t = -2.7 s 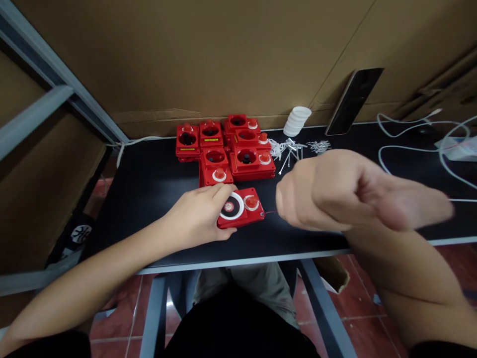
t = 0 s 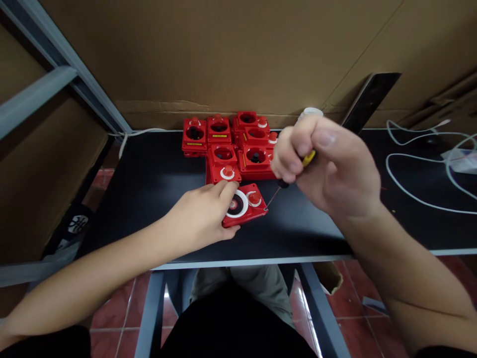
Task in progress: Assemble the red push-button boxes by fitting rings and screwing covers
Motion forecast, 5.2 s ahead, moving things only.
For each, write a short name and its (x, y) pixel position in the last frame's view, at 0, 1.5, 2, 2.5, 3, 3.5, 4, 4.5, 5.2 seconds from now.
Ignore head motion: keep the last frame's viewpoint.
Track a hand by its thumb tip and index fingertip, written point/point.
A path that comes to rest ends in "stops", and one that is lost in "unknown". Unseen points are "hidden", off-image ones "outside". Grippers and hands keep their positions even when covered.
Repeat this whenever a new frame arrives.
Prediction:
black and yellow screwdriver: (295, 170) (306, 171) (295, 176) (312, 166) (312, 162) (328, 170) (285, 157) (322, 147) (298, 158)
black button plate with red centre: (234, 205) (230, 204) (230, 204) (230, 205) (229, 204) (227, 203) (230, 203) (226, 202) (223, 202)
small silver screw: (266, 209) (271, 210) (268, 211) (268, 213) (269, 211) (276, 211) (271, 210) (288, 208) (285, 206)
right hand: (318, 126)/(319, 164) (346, 93)/(329, 158) (323, 109)/(325, 150) (331, 106)/(332, 154) (340, 96)/(336, 140) (381, 88)/(357, 154) (259, 110)/(280, 140) (318, 109)/(319, 161) (281, 167)/(259, 190)

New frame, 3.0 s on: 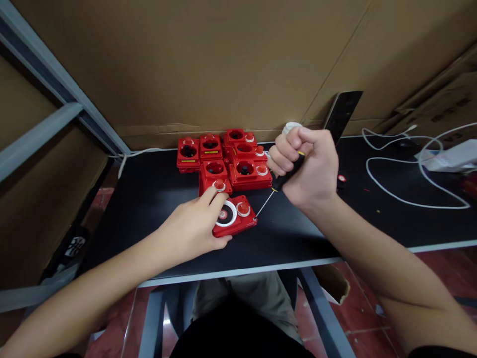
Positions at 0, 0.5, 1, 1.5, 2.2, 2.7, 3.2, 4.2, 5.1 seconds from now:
black and yellow screwdriver: (288, 173) (297, 180) (261, 170) (282, 164) (268, 172) (262, 185) (266, 177) (271, 178) (272, 177)
small silver screw: (255, 219) (257, 218) (254, 217) (265, 214) (276, 212) (274, 212) stops
right hand: (299, 121)/(306, 153) (317, 119)/(320, 165) (236, 135)/(256, 157) (268, 139)/(286, 173) (249, 182)/(242, 200) (246, 211)/(239, 204) (257, 195)/(244, 192) (268, 194)/(264, 195) (267, 193)/(254, 184)

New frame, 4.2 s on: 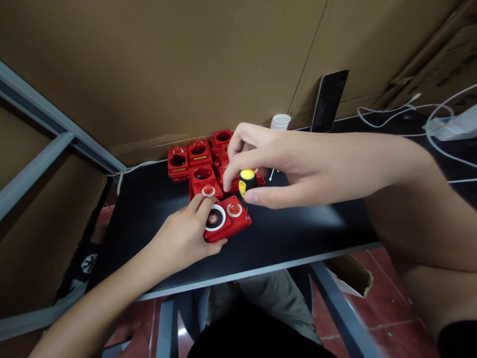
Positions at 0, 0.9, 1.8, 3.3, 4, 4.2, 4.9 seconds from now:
black and yellow screwdriver: (247, 182) (245, 181) (243, 181) (245, 178) (243, 183) (247, 180) (241, 173)
left hand: (216, 238)/(217, 207) (217, 238)/(218, 205) (225, 234)/(218, 202) (222, 230)/(224, 206) stops
right hand: (244, 198)/(243, 199) (241, 198)/(230, 190) (246, 192)/(224, 195) (251, 191)/(240, 189) (248, 199)/(229, 200) (235, 205)/(225, 195) (239, 190)/(224, 189)

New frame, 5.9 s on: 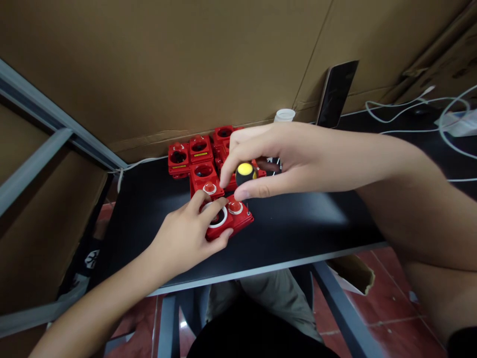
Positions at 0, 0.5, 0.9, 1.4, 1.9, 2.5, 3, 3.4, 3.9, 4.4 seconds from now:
black and yellow screwdriver: (245, 175) (241, 169) (243, 171) (242, 179) (233, 176) (278, 169) (257, 207) (290, 152) (330, 129) (322, 118)
left hand: (222, 227)/(225, 201) (221, 227)/(224, 202) (221, 228)/(224, 203) (221, 229)/(227, 205) (221, 229)/(226, 205) (223, 229)/(224, 207) (222, 229)/(225, 207) (222, 228)/(224, 206) (221, 231)/(219, 201) (220, 233)/(214, 205)
right hand: (234, 200)/(227, 195) (230, 194)/(220, 181) (250, 191)/(218, 176) (237, 199)/(224, 188) (236, 183)/(208, 174) (255, 167)/(251, 166) (241, 217)/(249, 216) (268, 163)/(270, 163) (318, 139)/(317, 137) (303, 124)/(305, 129)

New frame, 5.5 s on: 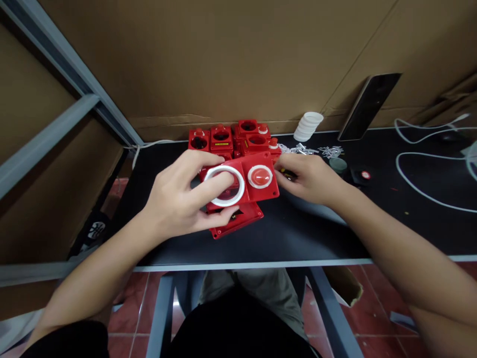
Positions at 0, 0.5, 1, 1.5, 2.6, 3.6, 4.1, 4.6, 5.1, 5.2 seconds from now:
black and yellow screwdriver: (288, 175) (263, 201) (263, 203) (263, 203) (264, 199) (272, 194) (333, 174) (377, 160) (390, 159) (397, 159)
red box cover with white ring: (241, 182) (178, 147) (164, 161) (170, 180) (167, 176) stops
clear round disc: hidden (188, 196) (188, 196) (188, 196) (195, 199) (212, 187) (282, 179) (341, 164) stops
left hand: (233, 201)/(231, 178) (178, 164)/(159, 154) (161, 173)/(148, 163) (167, 189)/(162, 184) (188, 201)/(186, 197) (206, 202)/(217, 170) (226, 204)/(241, 173) (215, 218)/(219, 193) (214, 231)/(219, 198) (213, 231)/(219, 199)
right hand: (273, 173)/(275, 179) (245, 207)/(240, 198) (245, 209)/(241, 201) (245, 208)/(244, 201) (248, 204)/(243, 198) (255, 190)/(241, 179) (304, 179)/(293, 181) (354, 153)/(350, 158) (365, 156)/(358, 157) (370, 154)/(365, 156)

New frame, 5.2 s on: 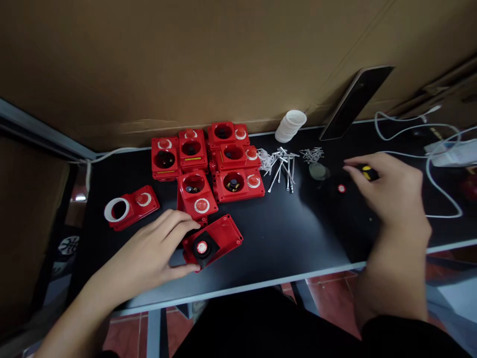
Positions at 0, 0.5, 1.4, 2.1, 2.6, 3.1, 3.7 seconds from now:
black and yellow screwdriver: (369, 173) (373, 189) (399, 227) (377, 207) (378, 206) (394, 223) (264, 223)
red box base: (213, 243) (217, 244) (226, 245) (226, 245) (227, 241) (223, 244) (223, 244)
black button plate with red centre: (202, 249) (202, 249) (352, 193) (338, 194) (327, 196) (327, 196) hidden
left hand: (195, 263)/(197, 230) (199, 266)/(199, 239) (214, 267)/(209, 247) (213, 265)/(209, 245) (213, 260)/(209, 239) (193, 247)/(186, 233) (131, 220)/(116, 213)
right hand: (346, 167)/(341, 166) (339, 173)/(340, 179) (359, 199)/(363, 208) (360, 196)/(358, 198) (362, 200)/(360, 190) (333, 207)/(328, 188) (246, 237)/(255, 225)

